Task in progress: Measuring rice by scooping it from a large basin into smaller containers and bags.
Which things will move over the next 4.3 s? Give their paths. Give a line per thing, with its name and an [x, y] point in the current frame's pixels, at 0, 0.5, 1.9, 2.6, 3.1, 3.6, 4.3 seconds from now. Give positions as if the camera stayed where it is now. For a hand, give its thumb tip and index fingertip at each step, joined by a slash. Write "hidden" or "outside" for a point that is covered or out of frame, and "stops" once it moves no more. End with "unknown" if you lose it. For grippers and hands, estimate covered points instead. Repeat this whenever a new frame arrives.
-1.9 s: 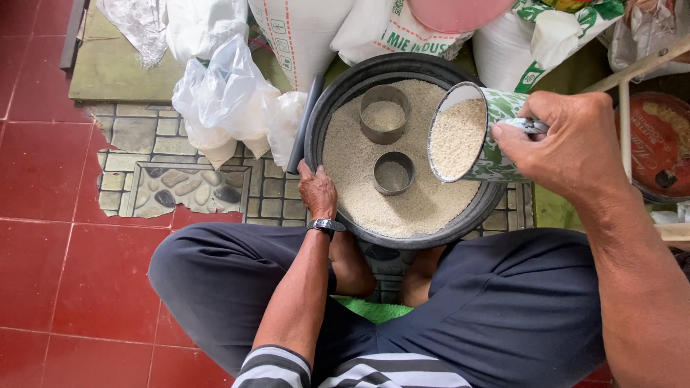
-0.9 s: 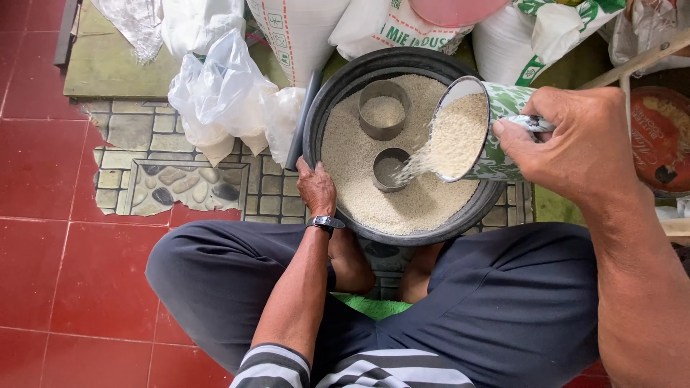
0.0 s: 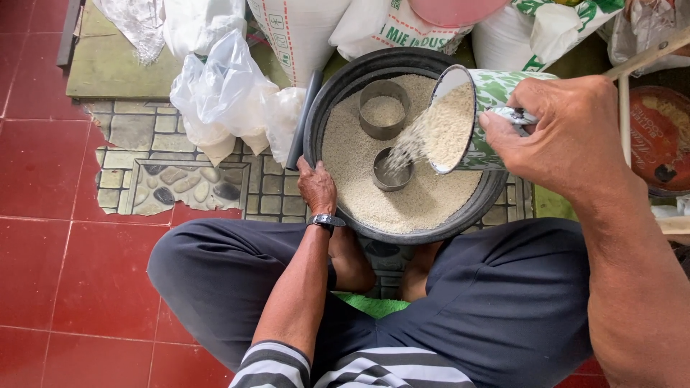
green and white enamel mug: [488, 119] [493, 119] [488, 115] [497, 111] [500, 110] [489, 106] [502, 107]
right hand: [494, 114]/[519, 128] [496, 114]/[522, 126] [485, 111]/[522, 134] [503, 111]/[536, 126] [500, 114]/[537, 129] stops

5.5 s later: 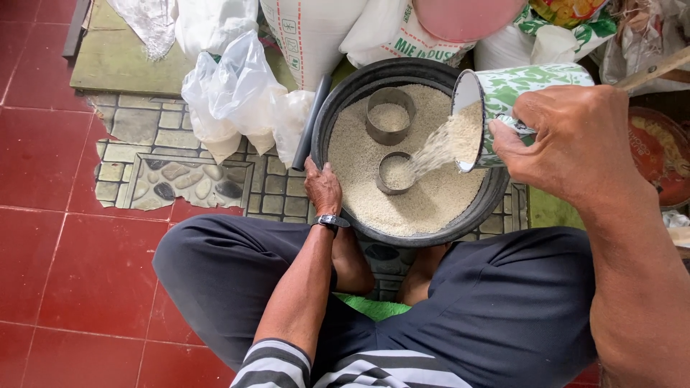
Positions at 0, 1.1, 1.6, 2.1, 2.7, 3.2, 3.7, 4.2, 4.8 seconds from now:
green and white enamel mug: [515, 113] [499, 109] [511, 115] [499, 109] [511, 109] [498, 108] [505, 110] [495, 114] [503, 111]
right hand: [505, 119]/[538, 136] [487, 117]/[521, 135] [500, 120]/[533, 139] [485, 122]/[521, 135] [496, 115]/[527, 132] [484, 120]/[518, 137] [492, 118]/[524, 137] [481, 130]/[508, 146] [517, 111]/[539, 125]

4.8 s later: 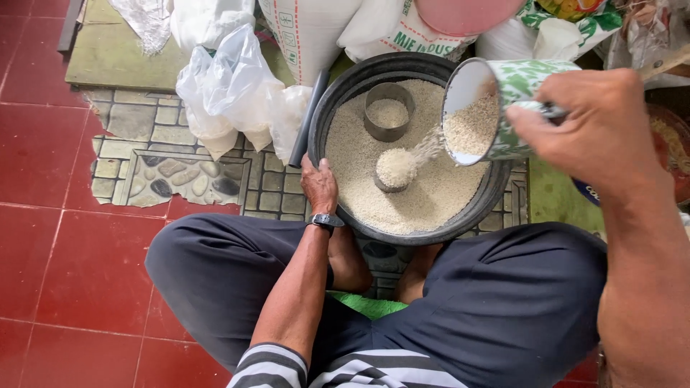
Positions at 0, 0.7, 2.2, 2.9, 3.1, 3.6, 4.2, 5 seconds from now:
green and white enamel mug: [505, 110] [466, 125] [499, 96] stops
gray plastic pipe: [308, 119] [308, 119] [385, 149] [404, 183] [402, 175] [405, 152] [343, 89] [298, 112]
left hand: [323, 161]/[313, 152] [306, 159]/[301, 151] [345, 181]/[342, 159] [358, 192]/[366, 167] [359, 182]/[366, 157] [361, 161]/[366, 137] [329, 132]/[321, 114] [306, 140]/[285, 131]
right hand: [520, 108]/[541, 122] [491, 127]/[493, 142] [473, 177]/[491, 175] [448, 182]/[463, 182] [447, 172]/[451, 173] [449, 151]/[455, 155] [463, 121]/[463, 115] [374, 185]/[415, 146]

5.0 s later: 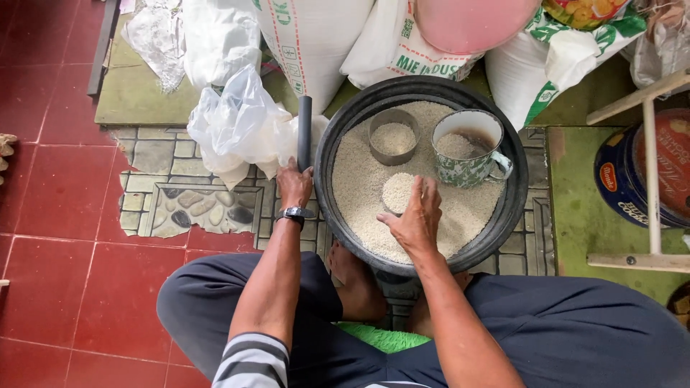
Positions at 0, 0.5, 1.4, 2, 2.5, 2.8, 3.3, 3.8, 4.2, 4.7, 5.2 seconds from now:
narrow metal measuring cup: [403, 194] [407, 196] [382, 187] [438, 154] [491, 101] [482, 95] [475, 119] [475, 155] [480, 159] [469, 159] [463, 153]
wide metal measuring cup: [394, 136] [394, 136] [394, 136] [394, 136] [396, 141] [397, 143] [394, 175] [398, 196] [400, 192] [391, 194] [391, 194]
left hand: [312, 169]/[293, 161] [351, 168]/[355, 172] [365, 159]/[376, 169] [357, 158]/[366, 165] [385, 149]/[378, 157] [384, 153]/[380, 156] [383, 186]/[376, 185] [383, 205]/[376, 201] [384, 194]/[380, 194] [313, 188]/[312, 189] [318, 193]/[322, 194]
right hand: [378, 216]/[418, 175] [390, 210]/[419, 173] [400, 189]/[400, 189] [459, 153]/[458, 145] [514, 94]/[508, 82] [496, 83]/[507, 73] [494, 113]/[503, 102] [487, 150]/[508, 133] [486, 158]/[515, 136] [469, 158]/[504, 133] [463, 152]/[501, 126]

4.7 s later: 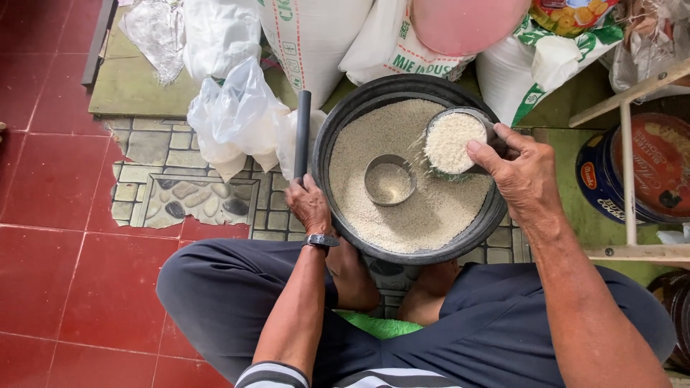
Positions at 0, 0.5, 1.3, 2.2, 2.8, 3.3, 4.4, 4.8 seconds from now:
narrow metal measuring cup: [461, 144] [457, 138] [457, 129] [458, 121] [458, 118] [461, 117] [459, 116] [465, 113]
left hand: [307, 178]/[305, 180] [312, 183]/[315, 185] [309, 182]/[321, 191] [309, 181]/[321, 199] stops
right hand: [461, 145]/[493, 123] [456, 138]/[491, 116] [453, 130]/[489, 106] [463, 128]/[494, 101] [460, 126]/[493, 100] [463, 124]/[492, 100] [457, 122]/[485, 96] [462, 119]/[498, 89]

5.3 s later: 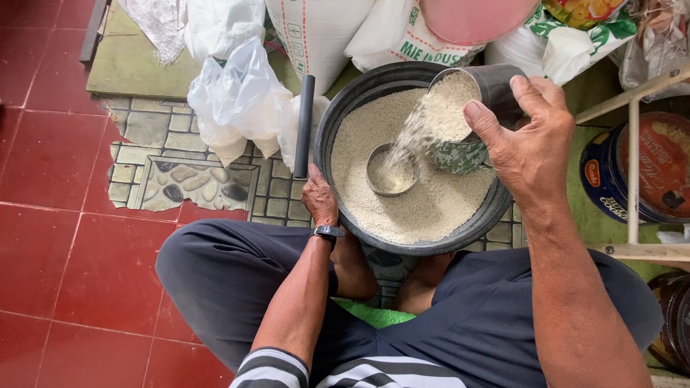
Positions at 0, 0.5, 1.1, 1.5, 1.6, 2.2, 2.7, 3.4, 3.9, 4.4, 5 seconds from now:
narrow metal measuring cup: [478, 102] [484, 98] [479, 97] [483, 97] [483, 97] [482, 97] [479, 96] [481, 94] [487, 93] stops

